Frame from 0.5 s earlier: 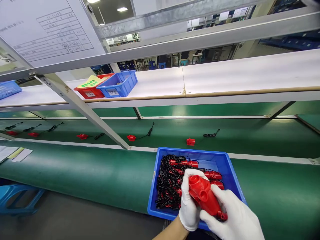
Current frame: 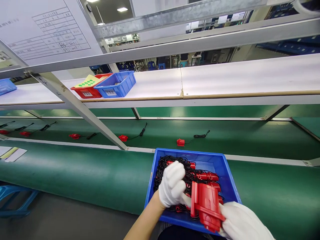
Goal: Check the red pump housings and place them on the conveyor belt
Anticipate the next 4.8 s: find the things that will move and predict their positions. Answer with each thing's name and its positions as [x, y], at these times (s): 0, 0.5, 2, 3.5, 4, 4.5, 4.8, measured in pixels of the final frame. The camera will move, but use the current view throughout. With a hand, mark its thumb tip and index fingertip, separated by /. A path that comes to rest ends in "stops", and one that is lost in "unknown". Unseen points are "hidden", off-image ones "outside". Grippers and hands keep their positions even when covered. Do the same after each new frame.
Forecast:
red pump housing with cord: [206, 205] hidden [178, 138] stops
red pump housing with cord: [211, 177] [211, 177] [210, 173] [194, 198] [201, 217] [283, 146] [317, 119]
left hand: [188, 194]/[180, 180] [156, 164]/[154, 164] [183, 173]/[180, 164] unknown

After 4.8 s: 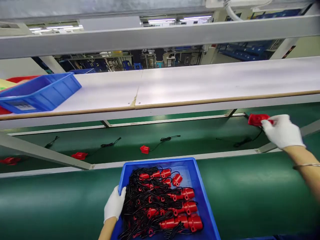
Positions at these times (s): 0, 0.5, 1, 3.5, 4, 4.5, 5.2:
red pump housing with cord: [259, 121] [208, 141] [143, 161] stops
red pump housing with cord: [177, 180] [177, 180] [177, 181] outside [194, 183] [203, 159] [209, 145]
left hand: [124, 187]/[122, 188] [125, 186]/[122, 191] [125, 188]/[122, 193] [150, 236]/[152, 218] [165, 213]/[168, 211] [123, 187]/[118, 186] [125, 189]/[121, 190]
right hand: [260, 119]/[272, 121] [206, 143]/[209, 143] [178, 186]/[178, 184] outside [204, 193]/[207, 208] unknown

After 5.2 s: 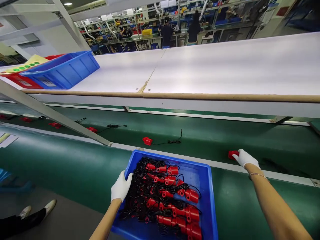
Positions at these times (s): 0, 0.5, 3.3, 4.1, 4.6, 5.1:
red pump housing with cord: [234, 155] [142, 147] stops
red pump housing with cord: [191, 195] [184, 194] hidden hidden [213, 182] [224, 156]
left hand: [131, 173]/[127, 172] [129, 175]/[128, 174] [163, 214]/[168, 210] [125, 227]/[150, 216] [172, 218]/[192, 235] [160, 215]/[176, 226]
right hand: [234, 153]/[237, 153] [185, 198]/[188, 194] outside [260, 236]/outside unknown

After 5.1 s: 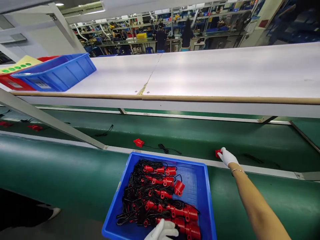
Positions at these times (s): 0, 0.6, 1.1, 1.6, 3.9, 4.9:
red pump housing with cord: [218, 153] [97, 146] stops
red pump housing with cord: [179, 188] [178, 188] [176, 200] [157, 211] outside [209, 197]
left hand: [160, 216]/[175, 227] [166, 217]/[179, 230] [171, 219]/[163, 189] [140, 201]/[156, 192] outside/[134, 228] [133, 213]/[147, 209]
right hand: [218, 153]/[221, 153] [175, 194]/[178, 191] [181, 193]/[189, 202] [162, 215]/[165, 206] unknown

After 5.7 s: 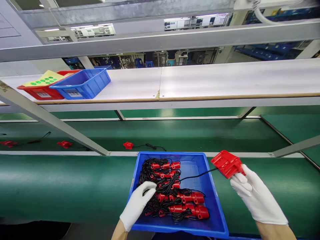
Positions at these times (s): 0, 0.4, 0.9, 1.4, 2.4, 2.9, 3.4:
red pump housing with cord: [227, 164] [188, 194] [202, 189] [293, 132] [226, 142] [216, 144] [216, 144]
left hand: [157, 188]/[158, 188] [186, 188]/[185, 169] [182, 194]/[176, 169] [139, 170]/[136, 173] [141, 169]/[137, 175] stops
right hand: [239, 167]/[244, 179] [202, 176]/[204, 186] [212, 187]/[211, 185] [296, 130]/[303, 130] [222, 144]/[224, 143] [184, 164]/[184, 164] [174, 167]/[176, 165]

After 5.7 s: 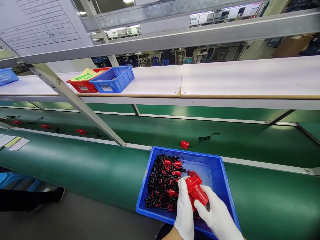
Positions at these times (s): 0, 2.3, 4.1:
red pump housing with cord: [195, 189] outside [217, 149]
right hand: [195, 199]/[194, 190] outside [200, 209]/[205, 216]

